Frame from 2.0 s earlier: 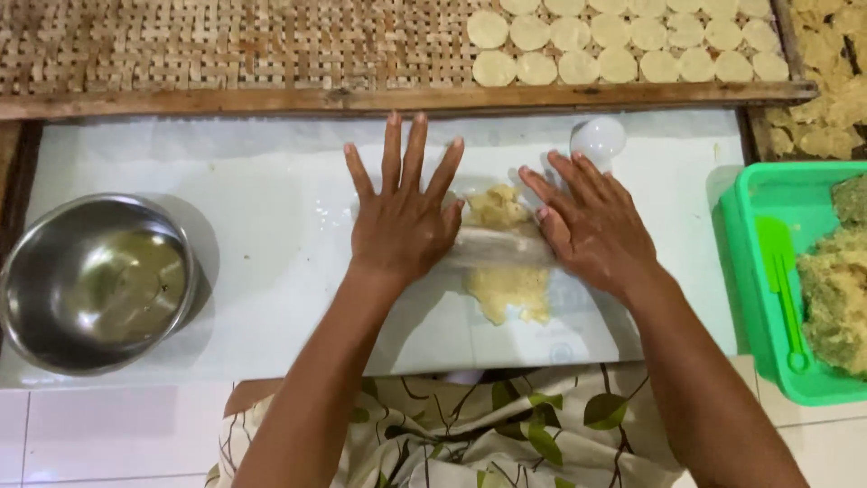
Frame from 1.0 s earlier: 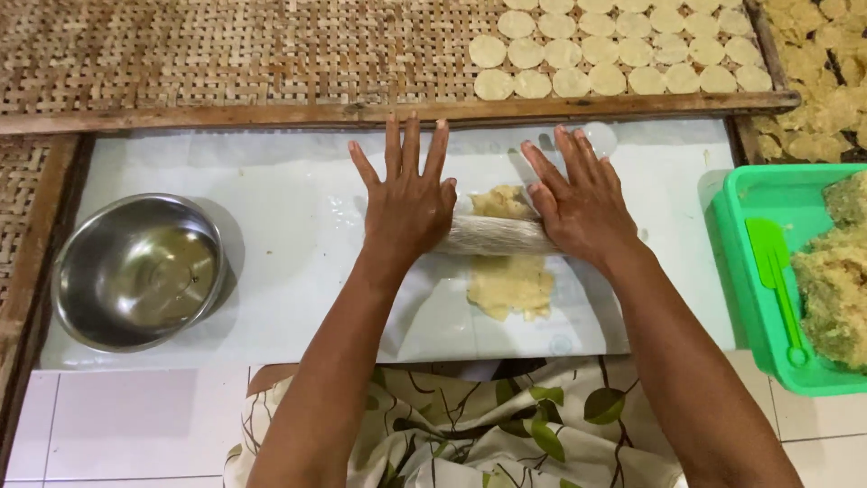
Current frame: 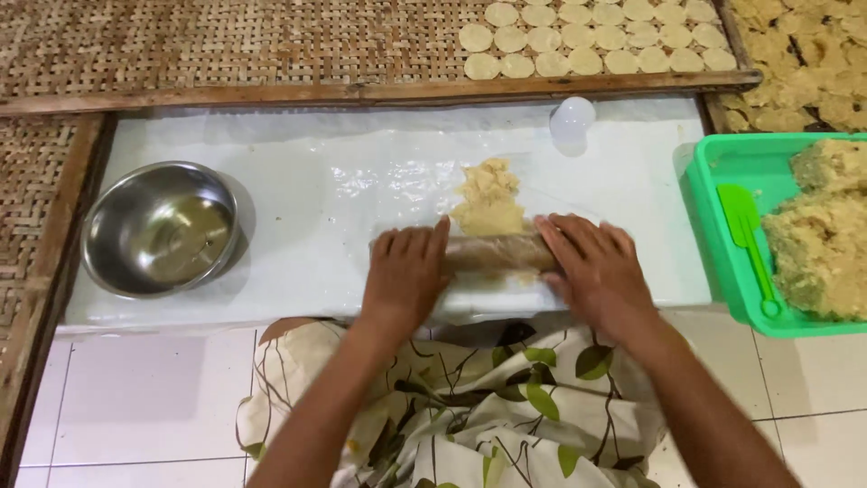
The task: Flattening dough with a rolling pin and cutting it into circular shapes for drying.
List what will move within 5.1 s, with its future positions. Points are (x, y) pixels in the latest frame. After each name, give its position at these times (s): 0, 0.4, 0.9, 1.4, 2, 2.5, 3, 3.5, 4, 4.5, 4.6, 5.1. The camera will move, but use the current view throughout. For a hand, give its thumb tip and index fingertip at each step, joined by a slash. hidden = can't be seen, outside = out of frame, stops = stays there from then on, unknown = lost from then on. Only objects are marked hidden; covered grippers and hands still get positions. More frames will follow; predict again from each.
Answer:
plastic-wrapped wooden rolling pin: (499, 253) (502, 281) (501, 243) (508, 282) (495, 200) (475, 202) (473, 208) (491, 252) (480, 232) (475, 228) stops
flattened piece of yellow dough: (489, 221) (489, 221) (489, 221) (489, 221) (489, 221) (502, 230) (509, 228) stops
left hand: (449, 283)/(441, 219) (453, 307)/(451, 235) (468, 211)/(449, 160) (472, 308)/(446, 253) (432, 258)/(411, 207) (421, 259)/(399, 212) (420, 259)/(397, 212) (430, 294)/(418, 246) (425, 281)/(406, 232) (424, 280)/(403, 230) stops
right hand: (544, 277)/(543, 217) (550, 310)/(543, 253) (536, 221)/(525, 181) (543, 296)/(553, 238) (557, 289)/(568, 265) (533, 273)/(532, 262) (565, 251)/(535, 235) (591, 286)/(591, 266) (532, 313)/(530, 289) (580, 299)/(576, 288) (645, 249)/(648, 244) (754, 159)/(759, 159)

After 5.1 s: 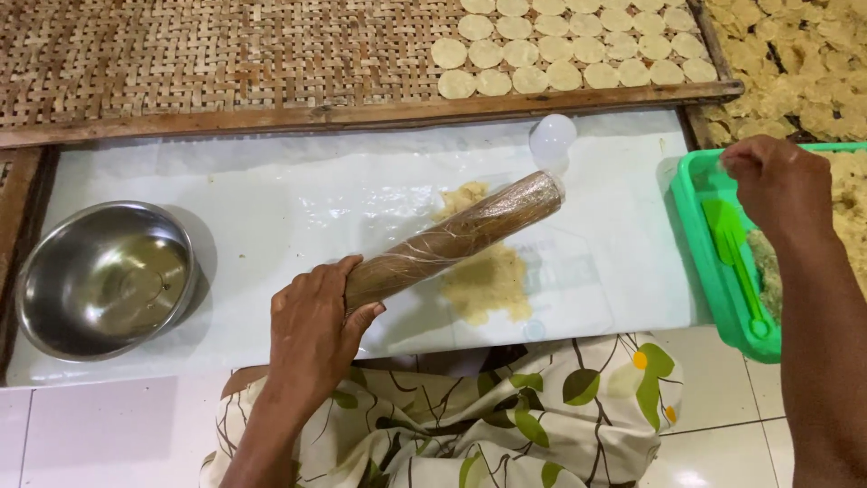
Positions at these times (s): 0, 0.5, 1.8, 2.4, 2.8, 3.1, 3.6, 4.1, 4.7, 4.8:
plastic-wrapped wooden rolling pin: (431, 252) (427, 250) (480, 240) (476, 258) (485, 291) (476, 262) (430, 214) (420, 212) stops
flattened piece of yellow dough: (484, 262) (484, 262) (484, 262) (484, 262) (484, 262) (484, 262) (466, 253) (469, 243) (464, 240) (461, 239)
left hand: (380, 309)/(355, 257) (377, 308)/(351, 256) (442, 213)/(413, 192) (439, 251)/(417, 210) (448, 324)/(422, 269) (437, 292)/(429, 238) (391, 275)/(358, 224) (382, 275)/(353, 227) stops
right hand: (728, 166)/(734, 165) (744, 169)/(734, 172) (530, 218)/(528, 214) (531, 227)/(525, 199) (543, 290)/(560, 241) (540, 263)/(540, 207) (509, 312)/(499, 297) (505, 251)/(498, 237) (476, 291)/(474, 274) (476, 275)/(477, 261)

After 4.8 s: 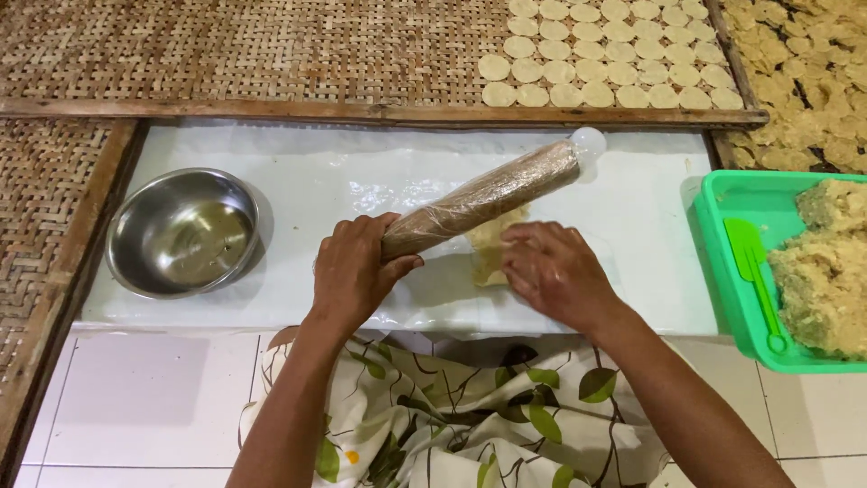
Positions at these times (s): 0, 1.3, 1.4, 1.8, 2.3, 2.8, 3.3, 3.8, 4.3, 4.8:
plastic-wrapped wooden rolling pin: (458, 211) (455, 215) (456, 215) (473, 240) (492, 236) (492, 254) (500, 245) (496, 231) (494, 249) (498, 266)
flattened piece of yellow dough: (494, 241) (497, 238) (498, 239) (507, 226) stops
left hand: (421, 264)/(399, 221) (418, 268)/(395, 223) (419, 268)/(396, 223) (428, 284)/(413, 233) (460, 194)/(436, 152) (448, 234)/(435, 208) (457, 204)/(442, 160) (451, 191)/(449, 139) (452, 219)/(452, 170) (452, 240)/(442, 213)
right hand: (505, 275)/(507, 262) (507, 246)/(514, 228) (510, 247)/(512, 234) (584, 227)/(561, 214) (528, 192)/(523, 161) (537, 226)/(527, 199) (545, 197)/(539, 172) (522, 176)/(517, 148) (525, 201)/(518, 169) (533, 223)/(522, 197)

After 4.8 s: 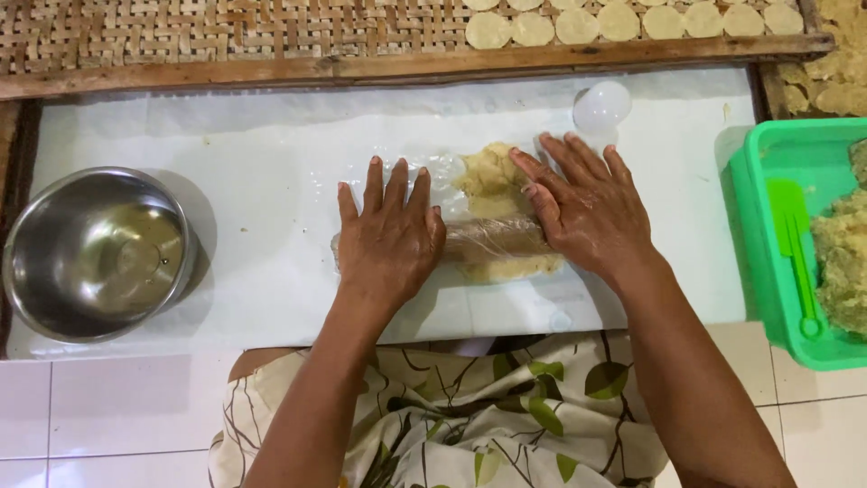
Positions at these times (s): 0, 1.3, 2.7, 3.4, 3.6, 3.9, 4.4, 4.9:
plastic-wrapped wooden rolling pin: (488, 241) (491, 214) (510, 273) (506, 204) (500, 199) (493, 213) (488, 233) (494, 266)
left hand: (431, 213)/(418, 173) (440, 163)/(418, 97) (466, 304)/(455, 237) (468, 158)/(450, 90) (465, 148)/(456, 77) (458, 178)/(444, 128) (449, 218)/(417, 170) (458, 280)/(425, 220)
right hand: (532, 187)/(519, 151) (527, 141)/(521, 95) (557, 285)/(584, 220) (556, 157)/(553, 111) (547, 140)/(541, 97) (541, 171)/(529, 129) (548, 202)/(538, 158) (552, 262)/(564, 204)

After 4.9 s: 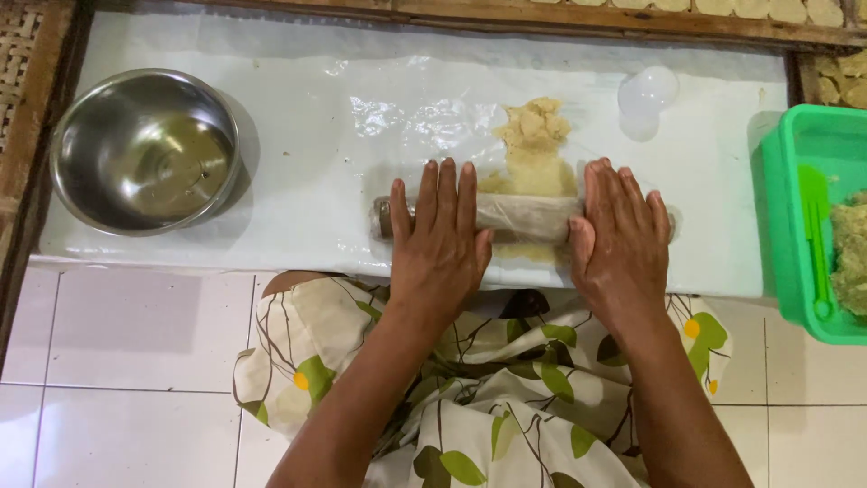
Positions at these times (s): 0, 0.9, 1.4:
left hand: (486, 232)/(464, 168) (485, 228)/(470, 169) (460, 236)/(467, 168)
right hand: (579, 220)/(595, 165) (569, 224)/(584, 168) (623, 247)/(668, 179)

